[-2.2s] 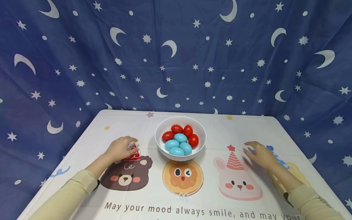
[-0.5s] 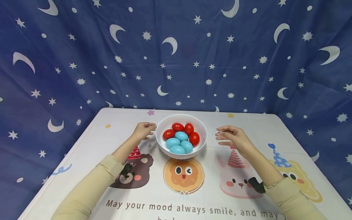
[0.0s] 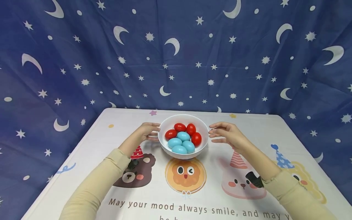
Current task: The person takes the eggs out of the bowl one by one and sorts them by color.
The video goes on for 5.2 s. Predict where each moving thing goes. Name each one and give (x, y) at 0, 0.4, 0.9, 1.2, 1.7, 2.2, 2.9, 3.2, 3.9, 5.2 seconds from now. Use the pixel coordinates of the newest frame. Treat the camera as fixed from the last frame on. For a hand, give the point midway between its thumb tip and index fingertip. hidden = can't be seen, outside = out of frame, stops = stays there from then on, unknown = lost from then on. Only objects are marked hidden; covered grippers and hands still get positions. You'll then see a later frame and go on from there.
red egg: (171, 134) (171, 134) (171, 134) (171, 134) (171, 134) (171, 134) (170, 134) (170, 132) (174, 127) (201, 124)
right hand: (211, 129) (201, 131) (188, 132) (180, 130) (171, 128) (168, 132) (168, 134) (168, 132) (173, 126) (198, 120)

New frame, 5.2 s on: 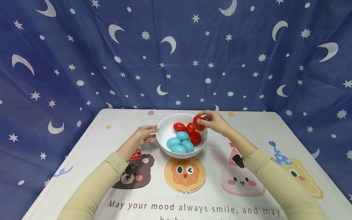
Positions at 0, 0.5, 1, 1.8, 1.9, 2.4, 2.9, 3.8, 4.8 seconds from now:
red egg: (199, 123) (213, 126) (215, 129) (211, 136) stops
right hand: (196, 119) (210, 122) (213, 126) (209, 131) (209, 131) (208, 130) (208, 129) (210, 124) (197, 120)

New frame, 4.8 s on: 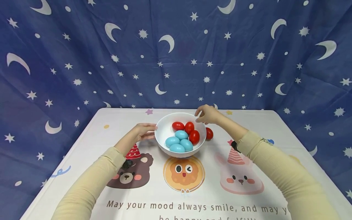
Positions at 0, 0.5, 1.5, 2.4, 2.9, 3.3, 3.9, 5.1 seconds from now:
red egg: (194, 137) (194, 137) (193, 137) (193, 133) (193, 129) (195, 128) (198, 125) (210, 123)
right hand: (196, 119) (191, 128) (193, 140) (191, 135) (191, 130) (193, 129) (197, 126) (208, 124)

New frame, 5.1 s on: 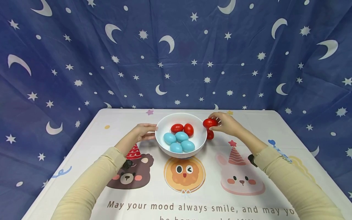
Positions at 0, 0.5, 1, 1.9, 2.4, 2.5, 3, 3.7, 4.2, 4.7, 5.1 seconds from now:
red egg: (210, 123) (216, 125) (220, 126) (220, 133) (220, 135) stops
right hand: (209, 125) (214, 125) (217, 126) (218, 130) (218, 132) (218, 133) (219, 133) (219, 131) (221, 127) (220, 126) (215, 124)

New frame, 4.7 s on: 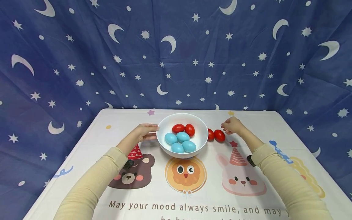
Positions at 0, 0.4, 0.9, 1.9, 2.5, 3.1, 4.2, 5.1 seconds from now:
right hand: (221, 126) (217, 125) (210, 120) (191, 120) (186, 123) (188, 126) (188, 129) (187, 124)

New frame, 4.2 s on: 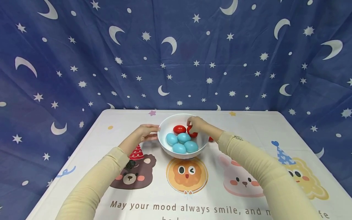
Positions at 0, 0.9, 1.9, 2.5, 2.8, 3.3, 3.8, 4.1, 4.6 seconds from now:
red egg: (192, 131) (192, 127) (211, 126) (231, 129) (233, 132) (233, 135) stops
right hand: (189, 130) (188, 125) (210, 123) (228, 127) (231, 129) (230, 132) stops

